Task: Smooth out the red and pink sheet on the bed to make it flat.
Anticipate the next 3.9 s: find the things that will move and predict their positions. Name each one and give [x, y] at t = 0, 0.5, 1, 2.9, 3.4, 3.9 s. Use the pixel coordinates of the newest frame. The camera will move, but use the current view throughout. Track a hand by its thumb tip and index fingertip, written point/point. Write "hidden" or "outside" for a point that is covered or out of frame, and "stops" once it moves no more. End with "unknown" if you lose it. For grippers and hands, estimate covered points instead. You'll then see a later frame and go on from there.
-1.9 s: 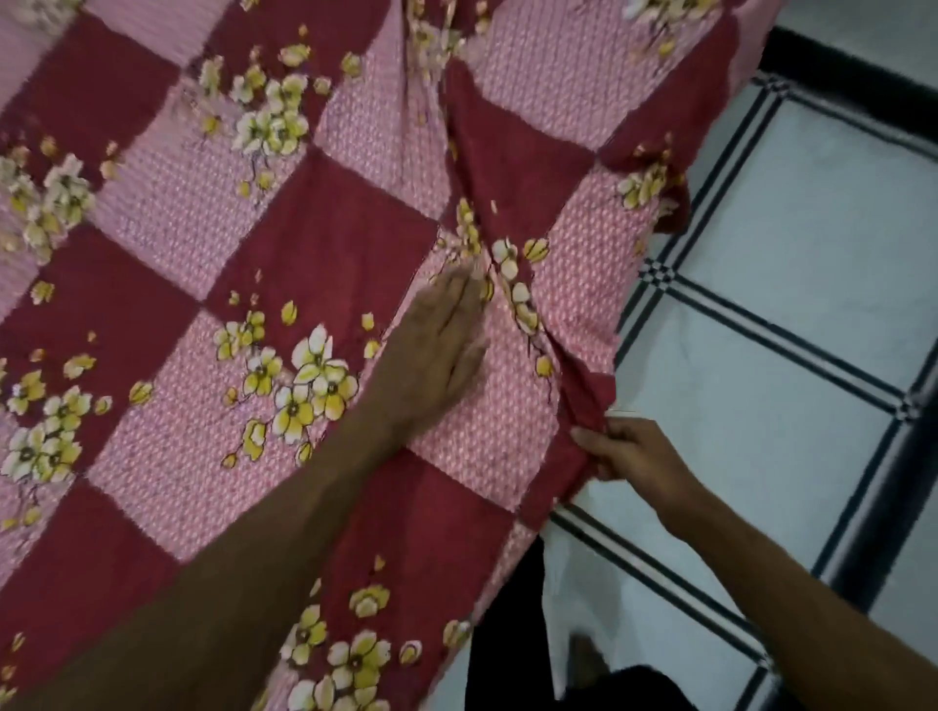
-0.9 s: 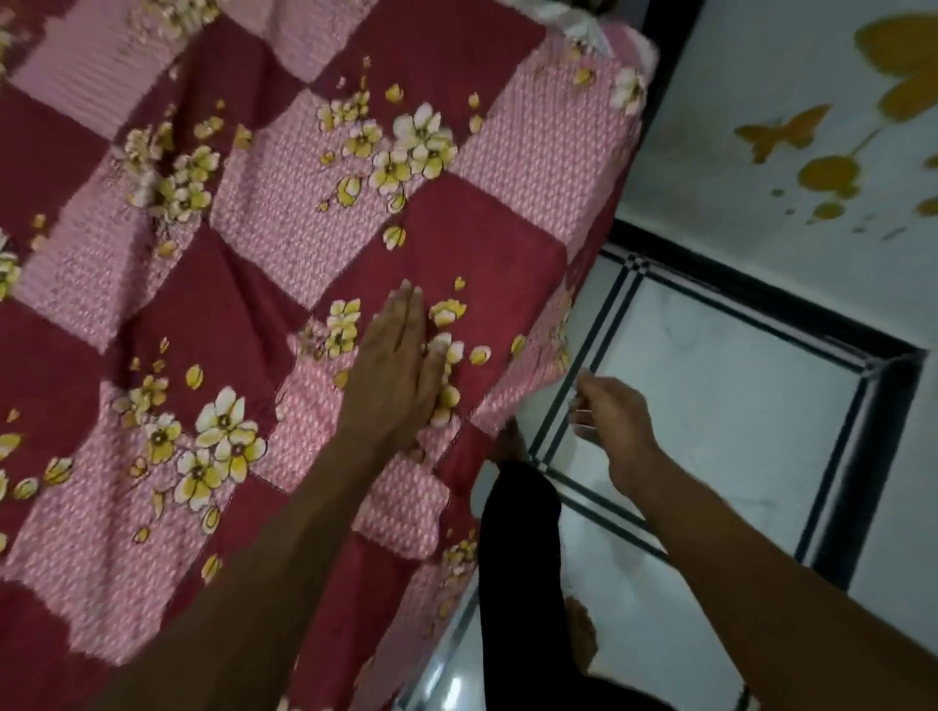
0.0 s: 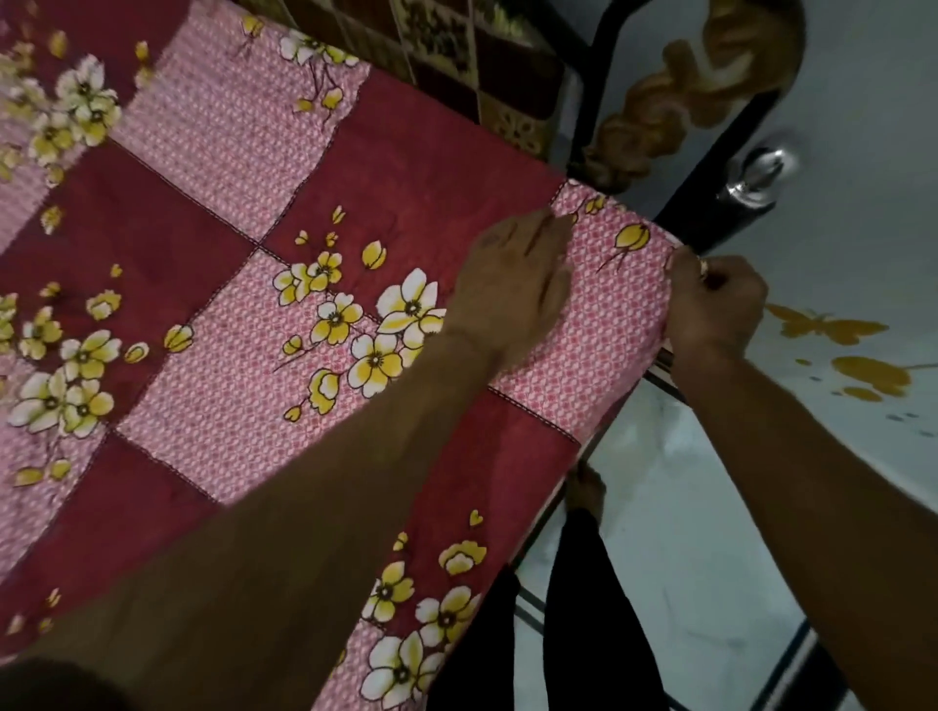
red and pink checkered bedsheet: [249, 308] [295, 276] [206, 249] [36, 163] [43, 200] [92, 139]
left hand: [558, 263]/[554, 224] [566, 232]/[549, 211] [533, 257]/[517, 232] [426, 83]/[418, 131] [426, 107]/[419, 123] [329, 65]/[343, 70]
right hand: [690, 250]/[686, 266] [668, 262]/[675, 274] [630, 293]/[628, 269] unknown

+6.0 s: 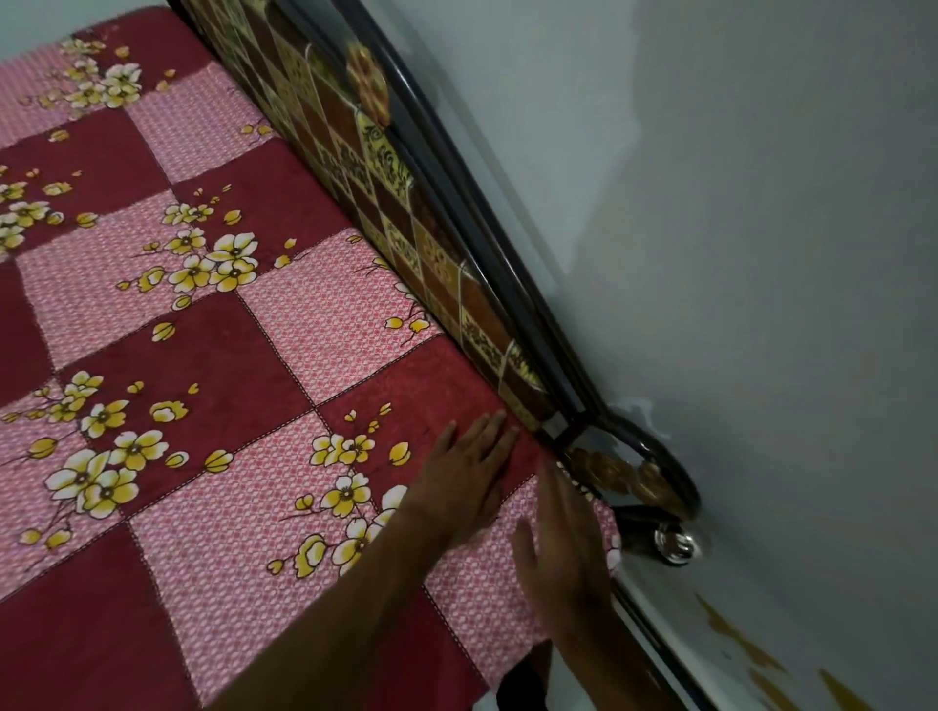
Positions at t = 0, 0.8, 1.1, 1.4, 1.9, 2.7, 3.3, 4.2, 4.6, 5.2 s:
red and pink checkered bedsheet: [220, 381] [260, 397] [273, 408] [285, 412] [309, 419] [307, 408] [273, 435] [131, 628] outside outside
left hand: [506, 480]/[516, 424] [579, 495]/[565, 469] [584, 497]/[573, 478] [591, 500]/[580, 493] [615, 533]/[601, 525] [625, 531]/[612, 515] [464, 515]/[455, 471] outside outside outside
right hand: [527, 520]/[546, 467] [604, 584]/[595, 587] [606, 548]/[598, 557] [604, 564]/[590, 570] [641, 565]/[624, 569] [616, 565]/[613, 572] [575, 556]/[576, 590] [331, 645]/[323, 572] outside outside

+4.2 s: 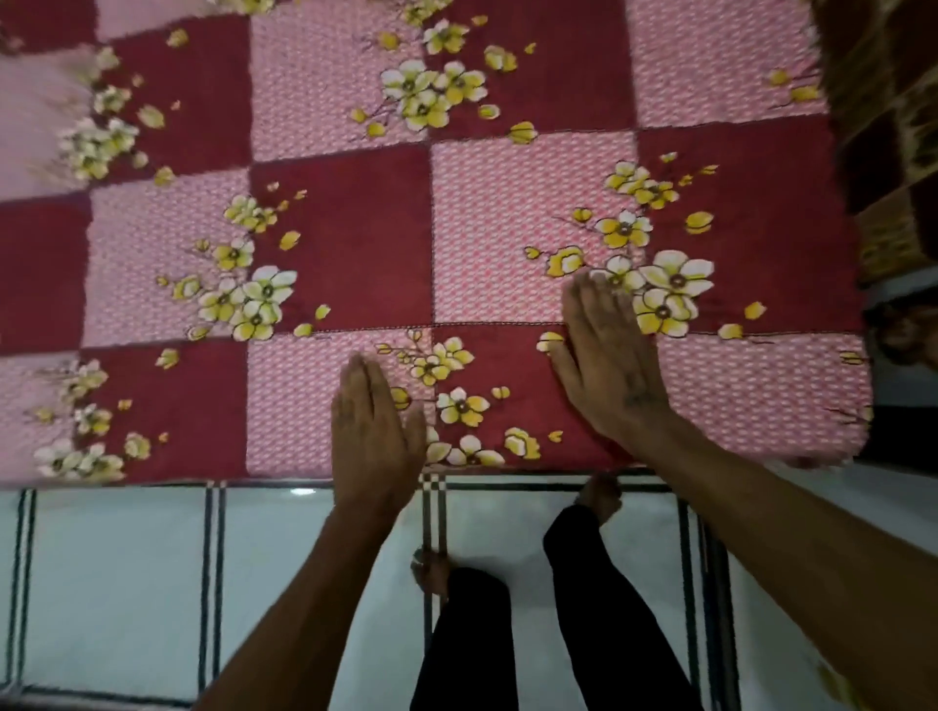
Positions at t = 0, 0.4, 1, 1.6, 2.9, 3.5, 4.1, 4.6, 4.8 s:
red and pink checkered bedsheet: [425, 220] [320, 262] [89, 314] outside outside outside outside outside outside
left hand: [412, 404]/[368, 366] [318, 465]/[279, 422] [135, 513]/[107, 465] outside outside outside outside outside outside
right hand: [552, 341]/[571, 283] [437, 407]/[435, 349] [235, 416]/[221, 365] [69, 342]/[69, 299] outside outside outside outside outside

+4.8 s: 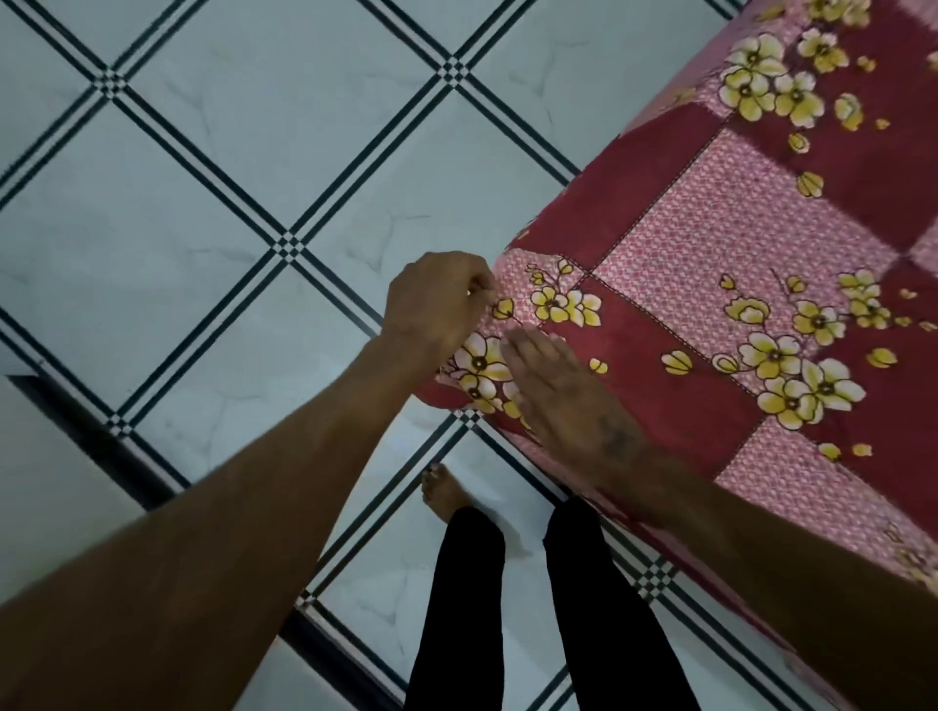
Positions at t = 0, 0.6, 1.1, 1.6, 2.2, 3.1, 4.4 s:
red and pink checkered bedsheet: [777, 293] [852, 227] outside outside outside outside outside
left hand: [486, 283]/[492, 283] [669, 146]/[635, 144] [668, 163]/[647, 150] [670, 164]/[642, 148] [674, 165]/[654, 140] outside outside
right hand: [519, 388]/[507, 336] [827, 271]/[882, 268] [801, 223]/[880, 211] [733, 234]/[874, 201] [723, 237]/[872, 211] [864, 192]/[906, 171] outside

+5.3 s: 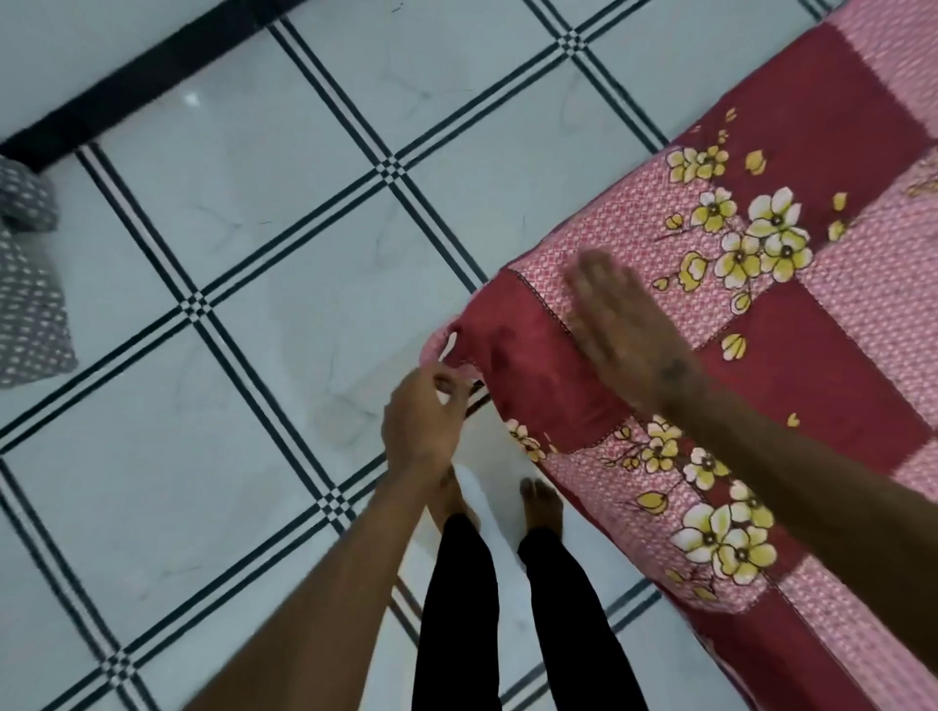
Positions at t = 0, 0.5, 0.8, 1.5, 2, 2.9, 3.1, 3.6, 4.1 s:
red and pink checkered bedsheet: [777, 323] [762, 329] [768, 328] [892, 346] outside outside outside outside outside
left hand: [465, 381]/[460, 381] [449, 325]/[455, 319] [451, 326]/[456, 323] [442, 286]/[455, 243] [780, 455]/[820, 393] outside outside outside outside
right hand: [580, 316]/[581, 255] [574, 317]/[569, 258] [563, 326]/[572, 268] [600, 369]/[614, 316] outside outside outside outside outside

